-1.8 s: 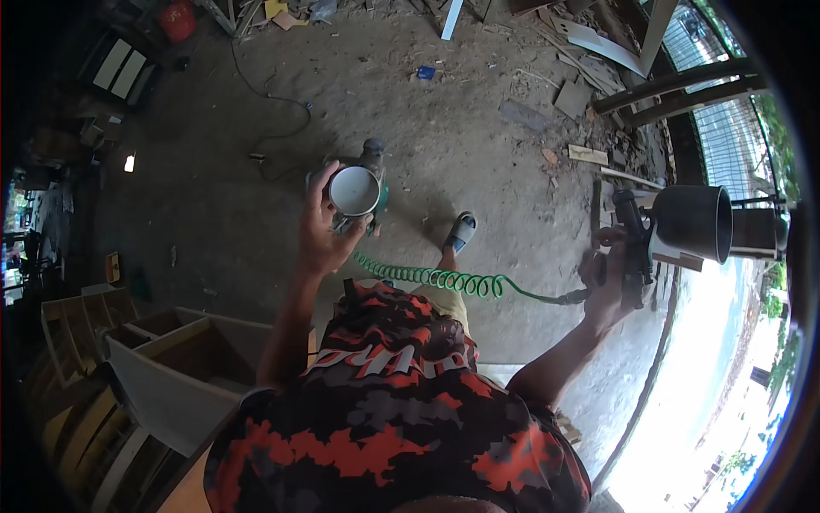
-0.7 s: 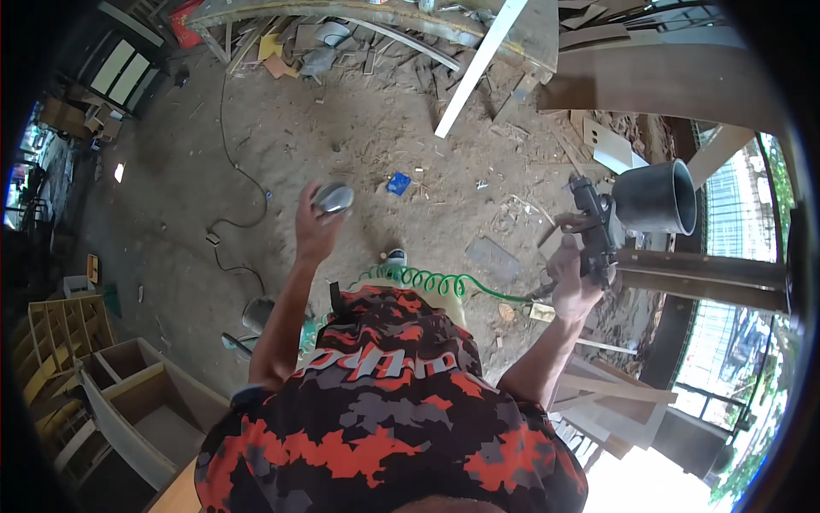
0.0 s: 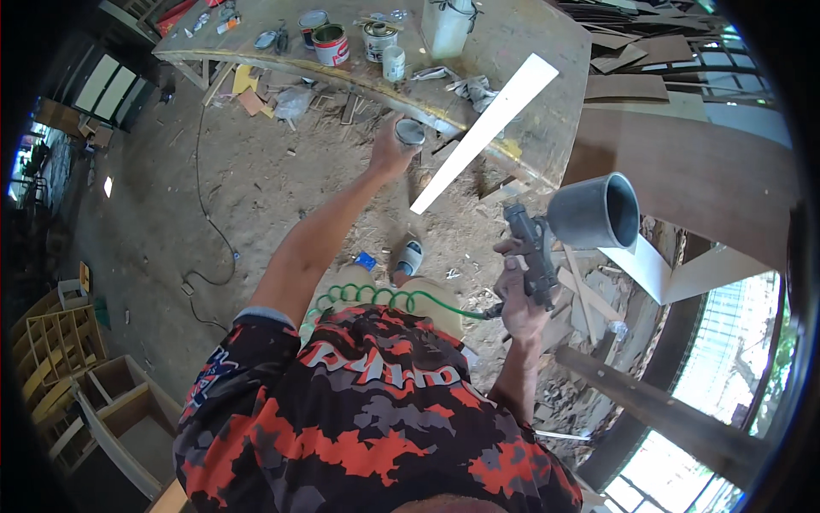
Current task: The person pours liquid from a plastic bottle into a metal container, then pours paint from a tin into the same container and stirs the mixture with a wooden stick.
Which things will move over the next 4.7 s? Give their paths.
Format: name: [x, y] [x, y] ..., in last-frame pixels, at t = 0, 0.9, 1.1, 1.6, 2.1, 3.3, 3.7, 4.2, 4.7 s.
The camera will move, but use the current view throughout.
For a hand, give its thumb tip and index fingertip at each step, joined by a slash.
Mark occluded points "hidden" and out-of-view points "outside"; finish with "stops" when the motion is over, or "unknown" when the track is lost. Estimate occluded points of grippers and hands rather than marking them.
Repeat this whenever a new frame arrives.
spray gun with metal cup: [564, 228] [492, 115] [476, 109] [456, 103] [416, 98] [400, 93] stops
round metal cup lid: [410, 132] [432, 89] stops
cut-off clear plastic bottle: [393, 63] [393, 63] [398, 64] [396, 49] [401, 5] outside outside outside outside
green coiled air hose: [384, 299] [389, 154] [380, 146] [377, 151] [371, 160] [366, 150] stops
left hand: [418, 147]/[401, 115] [413, 97]/[383, 81] [411, 88]/[391, 67] [405, 71]/[396, 51] [403, 32]/outside [388, 5]/outside outside outside outside
right hand: [511, 258]/[503, 247] [456, 138]/[457, 133] [446, 130]/[445, 126] [428, 127]/[430, 126] [402, 133]/[404, 123] [388, 125]/[391, 113] stops

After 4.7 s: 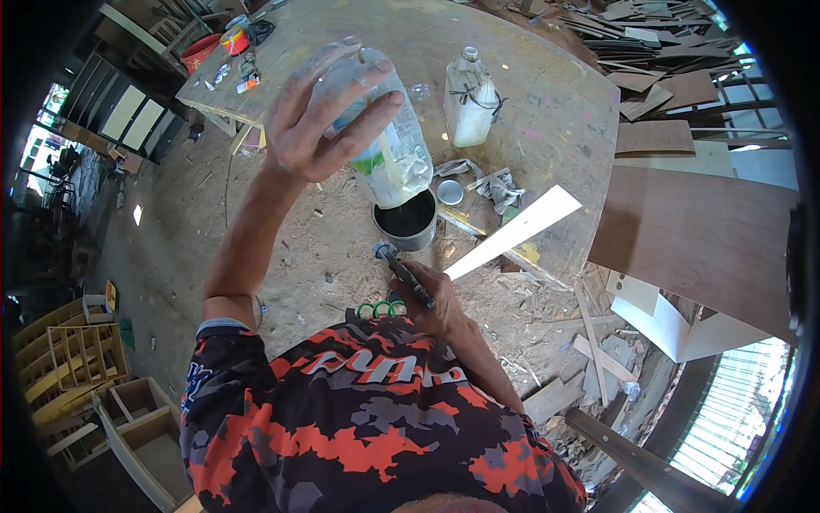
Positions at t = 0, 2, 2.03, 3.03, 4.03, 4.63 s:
spray gun with metal cup: [405, 239] [436, 253] [440, 253] [446, 218] [438, 223] [447, 229]
cut-off clear plastic bottle: [381, 132] [414, 168] [412, 166] [410, 157] stops
open red and white paint tin: [349, 128] [349, 128] [349, 128] [349, 128] [362, 123] [383, 125]
green coiled air hose: [378, 309] [395, 322] [395, 322] [347, 225] [347, 233] [359, 237]
left hand: [384, 111]/[402, 96] [417, 191]/[414, 139] [417, 191]/[410, 140] [393, 183]/[371, 155] [364, 143]/[350, 102] [380, 142]/[379, 103]
right hand: [396, 285]/[396, 263] [416, 301]/[418, 281] [419, 300]/[420, 283] [401, 236]/[406, 231] [397, 246]/[400, 239] [409, 250]/[412, 242]

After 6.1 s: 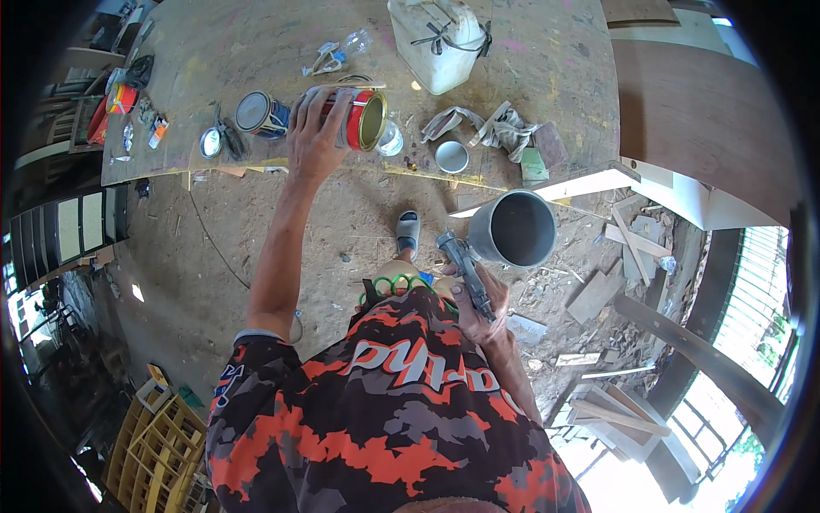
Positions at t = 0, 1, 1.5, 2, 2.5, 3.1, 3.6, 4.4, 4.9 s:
left hand: [350, 134]/[351, 92] [343, 131]/[353, 91] [343, 130]/[355, 92] [339, 126]/[355, 91] [338, 124]/[354, 91] [342, 125]/[355, 91] [338, 125]/[354, 91] [345, 133]/[342, 90] [351, 137]/[320, 91]

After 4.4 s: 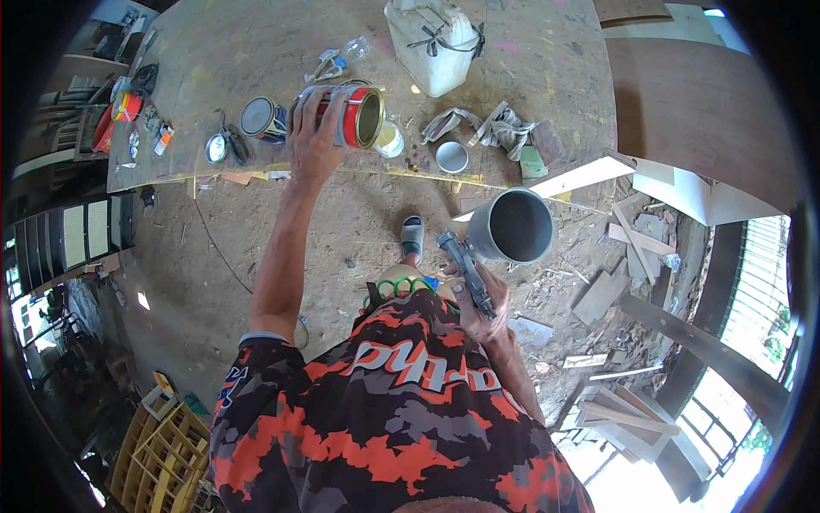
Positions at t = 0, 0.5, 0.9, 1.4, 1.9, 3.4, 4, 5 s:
spray gun with metal cup: [488, 236] [489, 235] [486, 234] [488, 233] [490, 232] [490, 231] [496, 237] [421, 209]
open red and white paint tin: [351, 117] [345, 114] [337, 111] [336, 110] [332, 109] [299, 134] stops
green coiled air hose: [398, 286] [396, 287] [396, 287] [397, 287] [397, 286] [386, 289] [397, 285] [377, 326]
left hand: [347, 135]/[343, 93] [353, 139]/[321, 94] [360, 138]/[319, 95] [363, 139]/[321, 99] [363, 135]/[319, 95] [332, 138]/[284, 132] [387, 201]/[350, 186] [426, 253]/[410, 229]
right hand: [453, 285]/[455, 268] [453, 282]/[453, 269] [453, 282]/[453, 267] [453, 282]/[454, 266] [454, 280]/[454, 267] [453, 278]/[452, 266] [463, 278]/[459, 265] [411, 290]/[399, 242]

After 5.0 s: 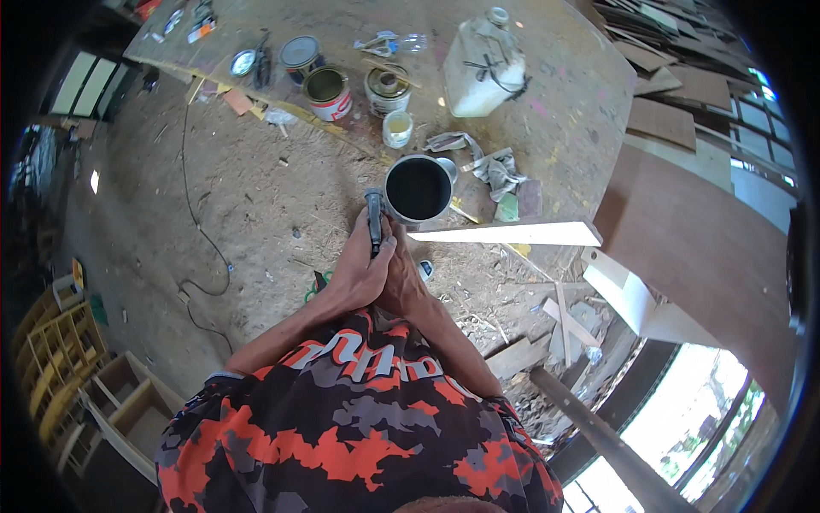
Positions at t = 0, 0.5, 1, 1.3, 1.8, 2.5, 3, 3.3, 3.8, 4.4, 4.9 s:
spray gun with metal cup: [404, 199] [326, 201] [292, 215] [288, 211] [274, 219] [275, 214] [278, 207] [280, 208] [279, 215] [284, 218] [285, 219]
white plastic jerrycan: [484, 67] [484, 67] [484, 67] [484, 67] [484, 67] [487, 70] [519, 59] [496, 108] [488, 114] [497, 109] [500, 103]
green coiled air hose: [316, 287] [277, 318] [243, 345] [225, 360] [240, 342] [262, 316] [261, 314] [252, 324] [238, 340] [223, 359] [223, 356]
left hand: [391, 239]/[385, 212] [318, 238]/[317, 215] [291, 247]/[287, 224] [283, 246]/[279, 225] [274, 252]/[271, 229] [273, 250]/[276, 231] [273, 241]/[272, 218] [273, 242]/[274, 224] [272, 252]/[269, 231] stops
right hand: [361, 267]/[371, 218] [493, 90]/[513, 77] [423, 92]/[433, 79] [391, 75]/[402, 59] [447, 111]/[457, 98] [504, 45]/[528, 39] [521, 13]/[534, 6] [469, 85]/[472, 74] [442, 118]/[452, 113] [436, 117]/[444, 118] [430, 116]/[436, 117]

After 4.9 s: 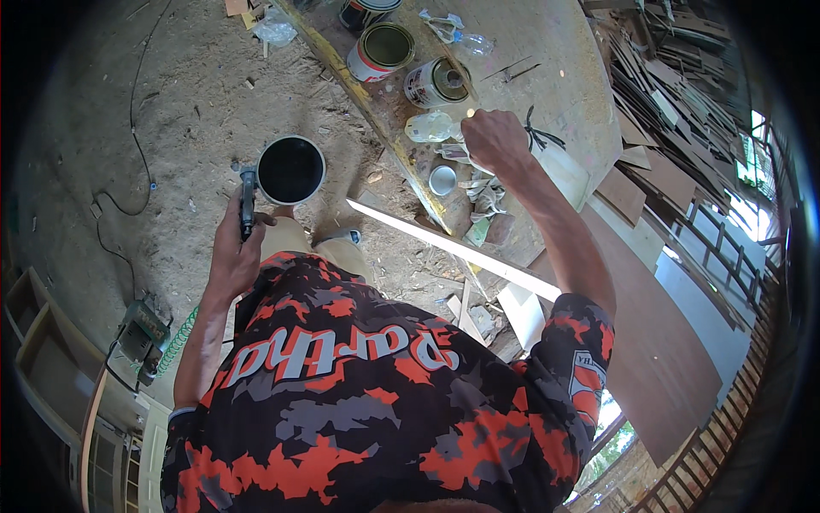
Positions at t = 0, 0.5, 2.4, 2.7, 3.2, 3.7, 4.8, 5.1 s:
white plastic jerrycan: [536, 156] [535, 156] [534, 158] [534, 157] [535, 158] [528, 153] [535, 133] [550, 137]
green coiled air hose: [178, 341] [177, 339] [179, 343] [178, 344] [177, 345] [174, 357] [226, 307] [227, 308]
right hand: [473, 136]/[477, 138] [473, 135]/[477, 139] [468, 134]/[473, 138] [469, 136]/[473, 140] [469, 134]/[473, 138] [482, 136]/[487, 138] [569, 122]/[597, 114] [480, 90]/[500, 83]

